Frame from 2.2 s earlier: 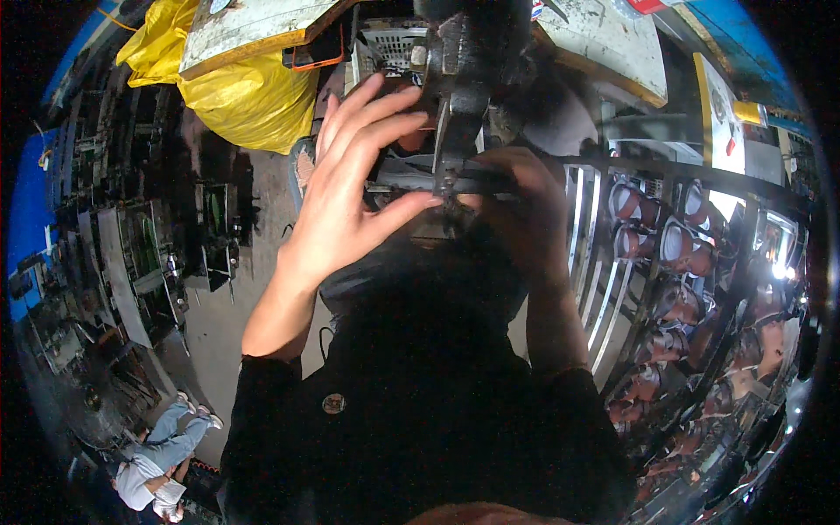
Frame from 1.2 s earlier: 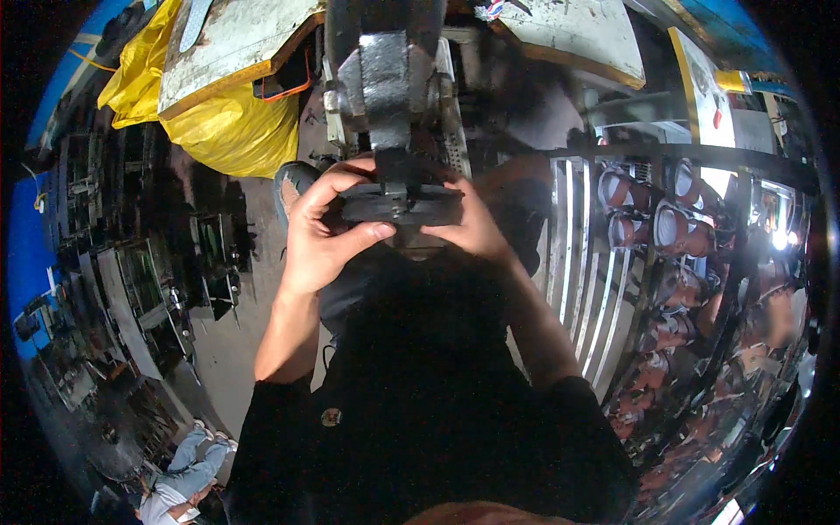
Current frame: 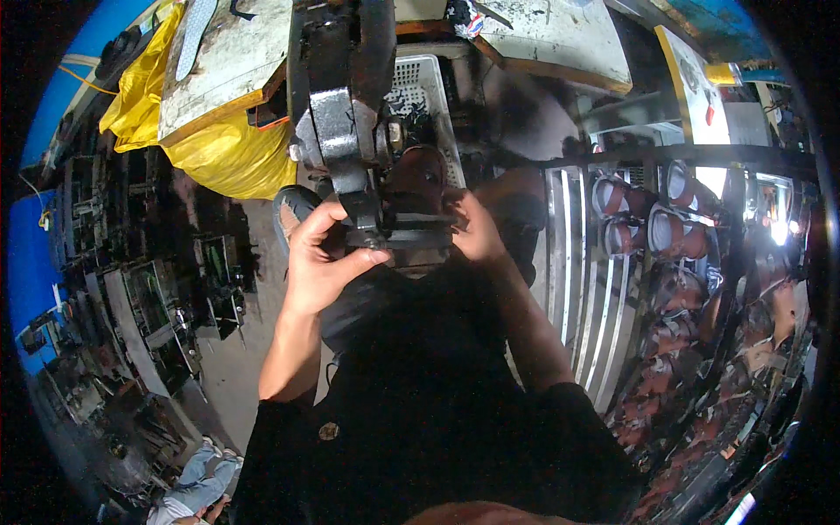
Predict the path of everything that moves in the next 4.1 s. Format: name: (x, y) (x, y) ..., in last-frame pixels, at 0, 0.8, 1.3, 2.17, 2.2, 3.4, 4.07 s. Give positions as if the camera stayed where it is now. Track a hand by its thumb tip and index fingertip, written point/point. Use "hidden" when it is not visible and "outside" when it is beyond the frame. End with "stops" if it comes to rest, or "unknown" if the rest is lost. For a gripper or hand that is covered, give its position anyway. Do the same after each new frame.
brown leather sandal with black sole: (409, 207) (448, 209) (473, 195) (508, 206) (511, 209) (454, 184) (350, 201)
left hand: (384, 256)/(365, 220) (381, 243)/(365, 210) (386, 241)/(373, 204) (401, 246)/(386, 205) (398, 245)/(385, 206) (341, 246)/(348, 216) (262, 252)/(254, 224)
right hand: (442, 225)/(441, 194) (516, 227)/(521, 187) (582, 217)/(590, 164) (598, 241)/(631, 188) (600, 243)/(633, 189) (530, 226)/(551, 139) (450, 238)/(468, 167)

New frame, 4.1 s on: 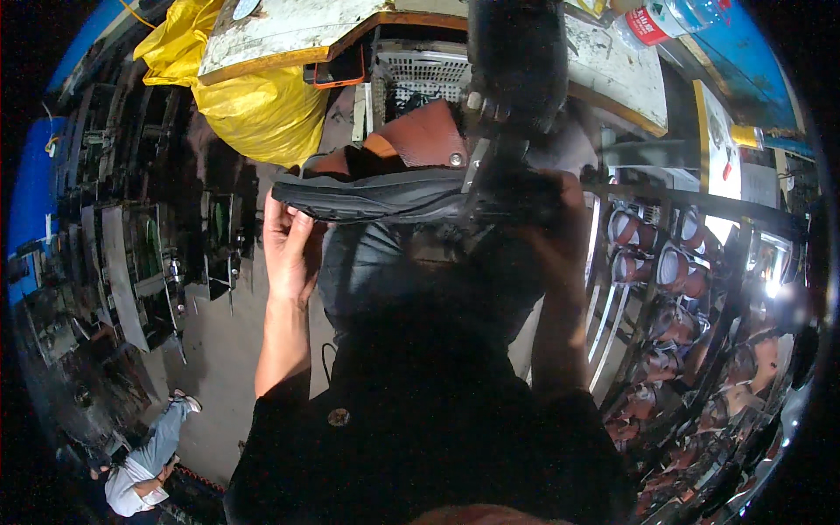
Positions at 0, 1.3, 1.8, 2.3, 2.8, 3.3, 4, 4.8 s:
brown leather sandal with black sole: (413, 177) (448, 202) (501, 195) (492, 193) (513, 202) (546, 217) (537, 193) (509, 182)
left hand: (303, 210)/(296, 180) (446, 226)/(430, 181) (457, 230)/(436, 181) (454, 209)/(435, 168) (426, 222)/(408, 165) (435, 226)/(424, 176) (415, 213)/(405, 179) (403, 211)/(392, 174)
right hand: (505, 233)/(533, 171) (475, 234)/(509, 173) (552, 242)/(566, 199) (542, 215)/(564, 172) (578, 252)/(600, 219) (632, 266)/(635, 228) (611, 255)/(634, 199) (584, 237)/(610, 190)

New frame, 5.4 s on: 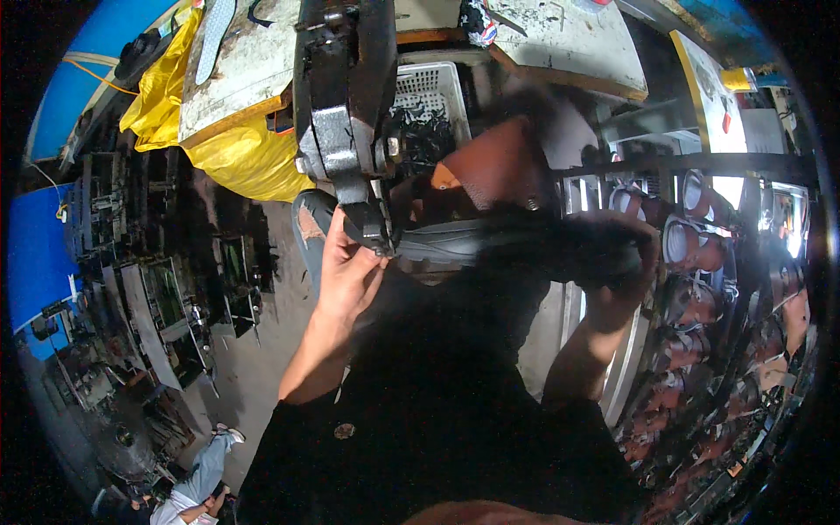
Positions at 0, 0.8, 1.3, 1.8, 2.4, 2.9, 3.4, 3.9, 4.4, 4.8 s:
brown leather sandal with black sole: (499, 217) (452, 207) (420, 233) (493, 231) (454, 222) (499, 230) (477, 233) (425, 222) (380, 210) (365, 207)
left hand: (379, 246)/(363, 203) (340, 240)/(332, 204) (404, 264)/(385, 219) (425, 284)/(404, 228) (360, 267)/(331, 212) (415, 275)/(392, 217) (383, 273)/(354, 213) (329, 259)/(300, 212) (301, 240)/(282, 195) (306, 225)/(295, 178)
right hand: (584, 270)/(617, 215) (544, 261)/(568, 198) (443, 267)/(462, 199) (578, 262)/(583, 224) (558, 259)/(566, 213) (596, 268)/(600, 220) (579, 275)/(591, 233) (540, 239)/(534, 196) (488, 241)/(487, 202) (442, 248)/(456, 208)

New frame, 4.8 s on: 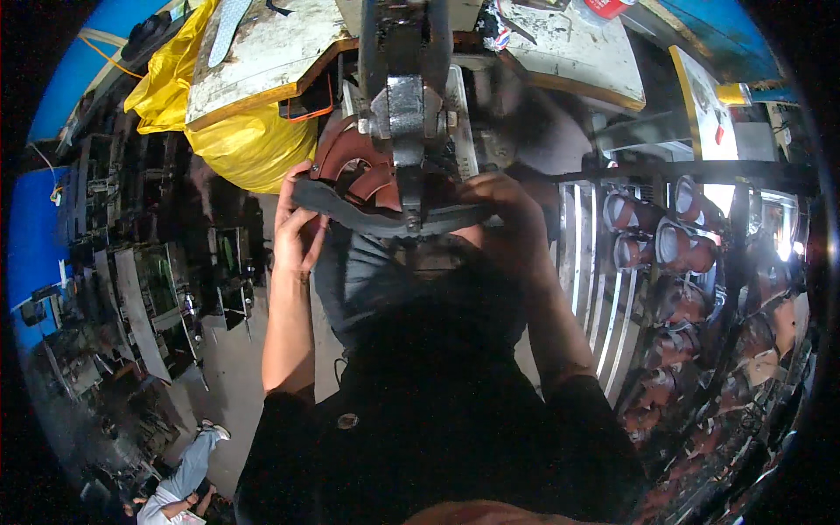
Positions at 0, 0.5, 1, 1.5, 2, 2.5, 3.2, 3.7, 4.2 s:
brown leather sandal with black sole: (381, 194) (396, 214) (421, 217) (456, 204) (497, 197) (451, 211) (388, 206) (423, 223) (449, 208)
left hand: (317, 210)/(308, 164) (390, 240)/(366, 181) (404, 242)/(392, 213) (416, 244)/(404, 194) (400, 240)/(388, 197) (349, 220)/(348, 194) (347, 239)/(316, 174) (400, 240)/(394, 207) (418, 241)/(393, 205)
right hand: (456, 236)/(471, 198) (437, 236)/(446, 205) (438, 245)/(452, 187) (503, 221)/(501, 185) (590, 225)/(603, 173) (541, 260)/(559, 223) (451, 249)/(464, 206) (440, 244)/(467, 168) (507, 223)/(509, 181)

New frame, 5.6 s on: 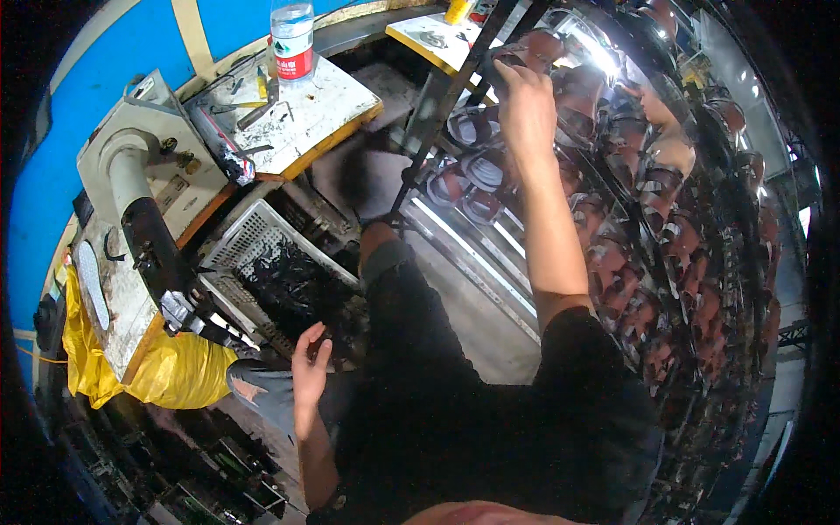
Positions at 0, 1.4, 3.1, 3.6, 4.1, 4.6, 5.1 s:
brown leather sandal with black sole: hidden (331, 284) (235, 351) (254, 344) (259, 345) (301, 324) (302, 308)
left hand: (326, 345)/(317, 327) (294, 361)/(260, 339) (221, 411)/(192, 396) (257, 375)/(213, 349) (283, 358)/(260, 343) (289, 359)/(258, 339) (281, 365)/(255, 347)
right hand: (508, 92)/(506, 66) (416, 239)/(407, 211) (303, 316)/(287, 296) (295, 342)/(280, 316) (296, 348)/(269, 317) (351, 330)/(334, 290) (371, 284)/(351, 256)

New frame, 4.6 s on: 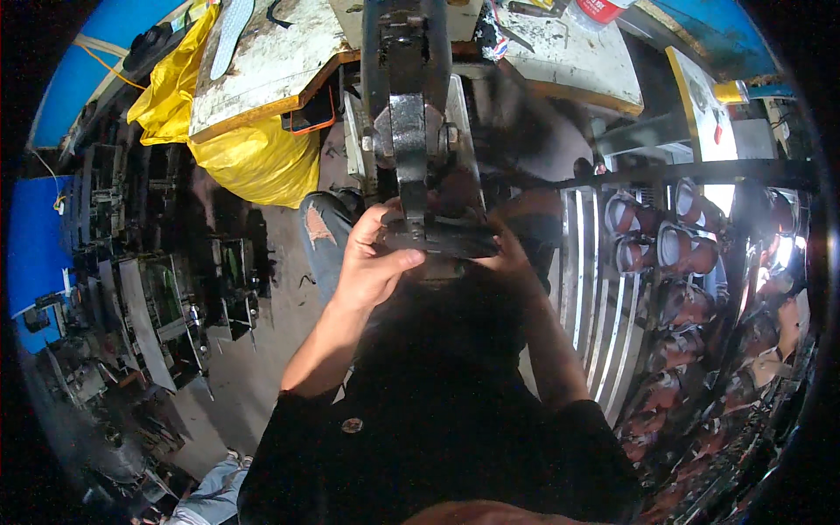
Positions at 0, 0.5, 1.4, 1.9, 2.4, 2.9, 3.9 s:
brown leather sandal with black sole: (444, 226) (464, 217) (477, 202) (420, 205) (389, 213) (427, 224) (478, 204)
left hand: (423, 259)/(411, 214) (406, 255)/(395, 215) (380, 231)/(396, 196) (336, 239)/(353, 213) (388, 256)/(338, 185) (413, 249)/(396, 205) (416, 242)/(388, 201)
right hand: (469, 264)/(482, 217) (528, 249)/(534, 211) (560, 251)/(575, 195) (517, 241)/(534, 189) (441, 253)/(453, 199) (446, 253)/(467, 180) (560, 238)/(566, 199)

